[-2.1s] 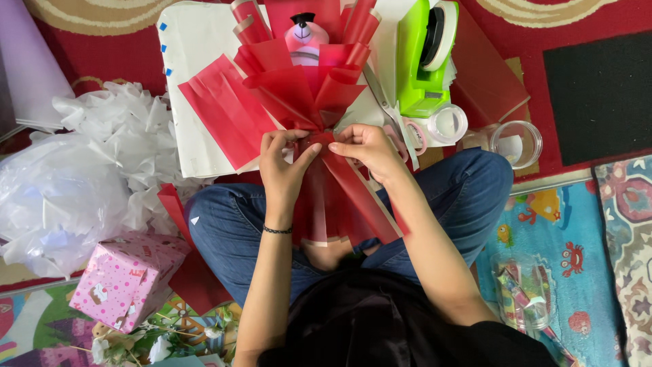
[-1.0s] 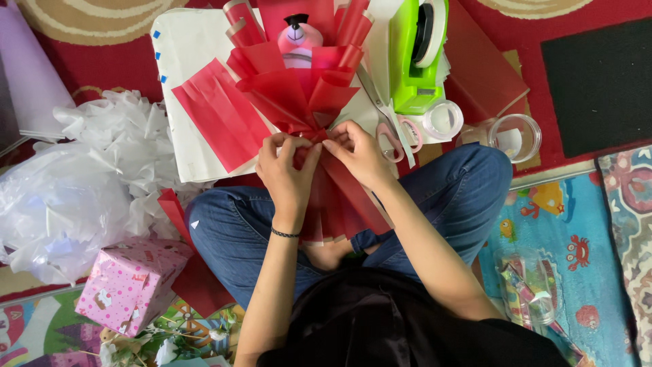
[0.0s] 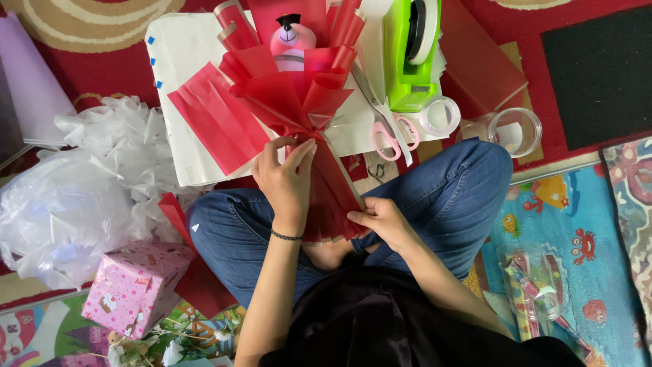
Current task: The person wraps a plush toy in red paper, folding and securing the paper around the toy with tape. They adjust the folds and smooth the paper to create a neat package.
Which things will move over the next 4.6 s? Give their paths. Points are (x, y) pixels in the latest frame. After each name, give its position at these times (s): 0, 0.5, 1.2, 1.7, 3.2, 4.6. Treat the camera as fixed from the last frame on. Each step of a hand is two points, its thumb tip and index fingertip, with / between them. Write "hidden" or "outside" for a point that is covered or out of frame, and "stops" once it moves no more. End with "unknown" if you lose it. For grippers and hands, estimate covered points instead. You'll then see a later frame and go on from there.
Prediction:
red wrapping paper sheet with gold edge: (328, 194) (329, 192) (334, 190) (330, 190) (74, 276) (221, 124)
left hand: (311, 148)/(310, 145) (319, 158)/(311, 145) (319, 157)/(311, 145) (319, 159)/(308, 145) (45, 294)/outside (184, 266)/(153, 263)
right hand: (345, 214)/(348, 214) (355, 229)/(355, 225) (397, 238)/(401, 248) (340, 199)/(355, 157) (219, 189)/(213, 144) (227, 170)/(231, 135)

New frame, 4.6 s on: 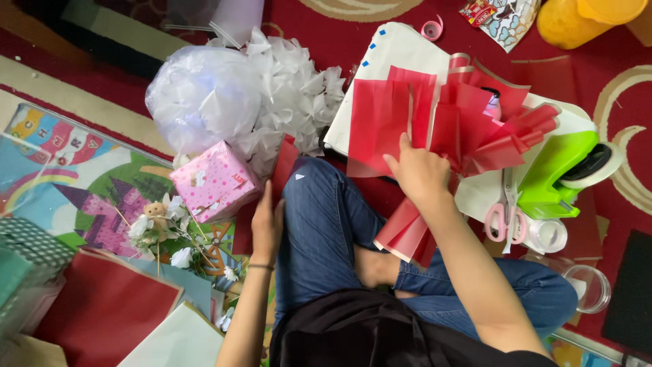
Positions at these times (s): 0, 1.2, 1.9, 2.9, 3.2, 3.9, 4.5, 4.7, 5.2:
red wrapping paper sheet with gold edge: (283, 166) (329, 167) (393, 238) (405, 176) (396, 158) (397, 141) (401, 164) (399, 143) (396, 139)
red wrapping paper sheet with gold corner border: (243, 232) (243, 232) (243, 232) (243, 232) (243, 232) (238, 236) (295, 150) (341, 138) (443, 201)
left hand: (281, 200)/(269, 181) (286, 168)/(292, 150) (391, 206)/(399, 196) (264, 264)/(252, 252) (248, 244)/(237, 237) (227, 262)/(225, 248) (288, 183)/(270, 143) (321, 173)/(317, 138) (412, 227)/(406, 171)
right hand: (387, 158)/(405, 137) (368, 164)/(368, 158) (436, 277)/(435, 237) (400, 127)/(395, 121) (393, 111)/(389, 106) (405, 90)/(403, 83) (422, 119)/(420, 104) (413, 99)/(413, 77) (471, 181)/(469, 174)

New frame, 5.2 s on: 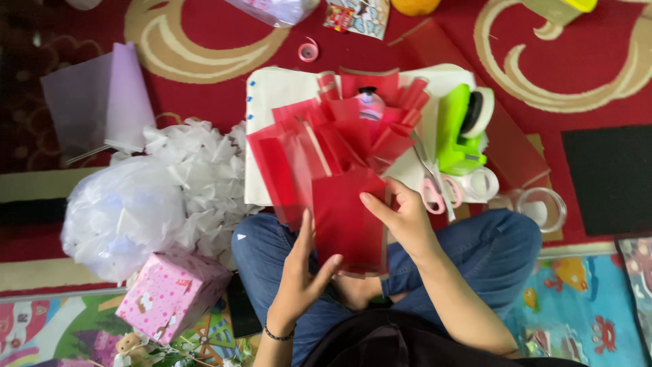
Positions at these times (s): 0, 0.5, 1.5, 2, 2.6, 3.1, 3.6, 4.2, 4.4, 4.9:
red wrapping paper sheet with gold corner border: (349, 224) (420, 261) (423, 262) (420, 263) (417, 280) (397, 275) (397, 252) (403, 259) (405, 261) (407, 277)
left hand: (338, 259)/(307, 213) (401, 240)/(401, 229) (414, 247)/(408, 220) (411, 253)/(421, 233) (395, 257)/(398, 240) (393, 256)/(395, 240) (394, 251)/(384, 237) (405, 246)/(401, 238) (402, 250)/(393, 248) (400, 253)/(397, 247)
right hand: (364, 195)/(362, 188) (428, 248)/(424, 245) (429, 241)/(436, 233) (418, 254)/(424, 242) (400, 262)/(400, 240) (395, 258)/(399, 255) (414, 241)/(415, 241) (414, 243)/(420, 245) (417, 245)/(421, 251) (417, 255)/(421, 258)

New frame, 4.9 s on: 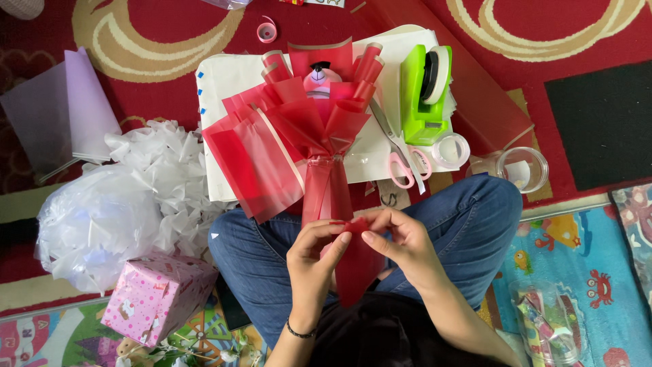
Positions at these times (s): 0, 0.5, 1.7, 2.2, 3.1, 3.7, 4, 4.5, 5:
red wrapping paper sheet with gold corner border: (356, 260) (352, 255) (343, 226) (342, 221) (349, 222) (341, 242) (338, 229) (347, 250) (344, 251)
left hand: (348, 236)/(345, 230) (341, 233)/(330, 209) (289, 203)/(287, 200) (294, 205)/(291, 204) (317, 218)/(304, 193) (324, 230)/(326, 208) (317, 223)/(296, 191) (330, 227)/(320, 212) (334, 246)/(306, 199)
right hand: (365, 236)/(372, 238) (355, 230)/(353, 223) (388, 233)/(395, 197) (376, 221)/(376, 215) (385, 220)/(382, 210) (332, 209)/(329, 171) (346, 203)/(347, 191) (345, 231)/(336, 196) (361, 227)/(353, 222)

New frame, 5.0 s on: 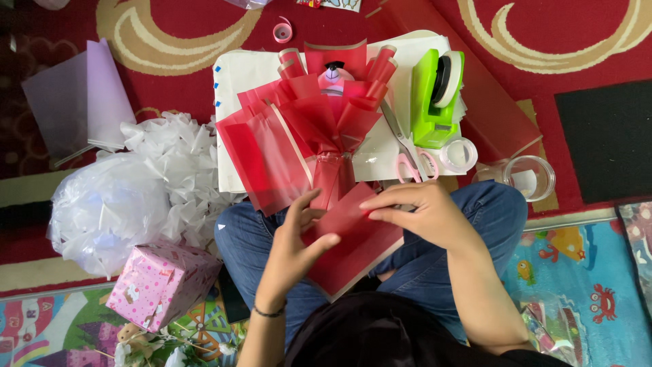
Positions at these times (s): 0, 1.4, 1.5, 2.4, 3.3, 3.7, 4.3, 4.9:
red wrapping paper sheet with gold corner border: (351, 241) (326, 237) (330, 238) (357, 244) (365, 233) (358, 238) (355, 235) (363, 250)
left hand: (341, 236)/(316, 190) (292, 248)/(289, 238) (287, 247)/(283, 238) (360, 207)/(352, 198) (346, 219)/(346, 221) (351, 220)/(350, 217) (346, 226)/(341, 232) (337, 228)/(329, 238)
right hand: (370, 217)/(362, 212) (357, 208)/(354, 201) (360, 203)/(355, 191) (376, 194)/(380, 158) (369, 205)/(368, 195) (365, 209)/(368, 209) (357, 222)/(355, 214) (363, 221)/(358, 213)

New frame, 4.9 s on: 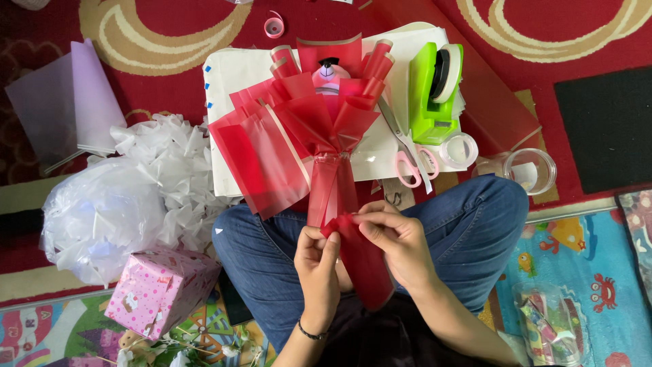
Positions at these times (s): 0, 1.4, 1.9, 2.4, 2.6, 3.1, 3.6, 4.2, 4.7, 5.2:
left hand: (335, 235)/(327, 245) (338, 236)/(337, 232) (333, 238)/(329, 240) (341, 239)/(338, 240) (339, 232)/(341, 224) (342, 232)/(335, 207) (344, 233)/(341, 223) (340, 236)/(333, 218) (343, 244)/(341, 230) (343, 247)/(341, 234)
right hand: (360, 228)/(355, 220) (352, 233)/(365, 221) (357, 222)/(364, 217) (355, 225)/(355, 222) (356, 225)/(362, 231) (353, 224)/(351, 225) (348, 227)/(349, 227) (355, 234)/(339, 224) (353, 235)/(348, 224) (347, 233)/(341, 228)

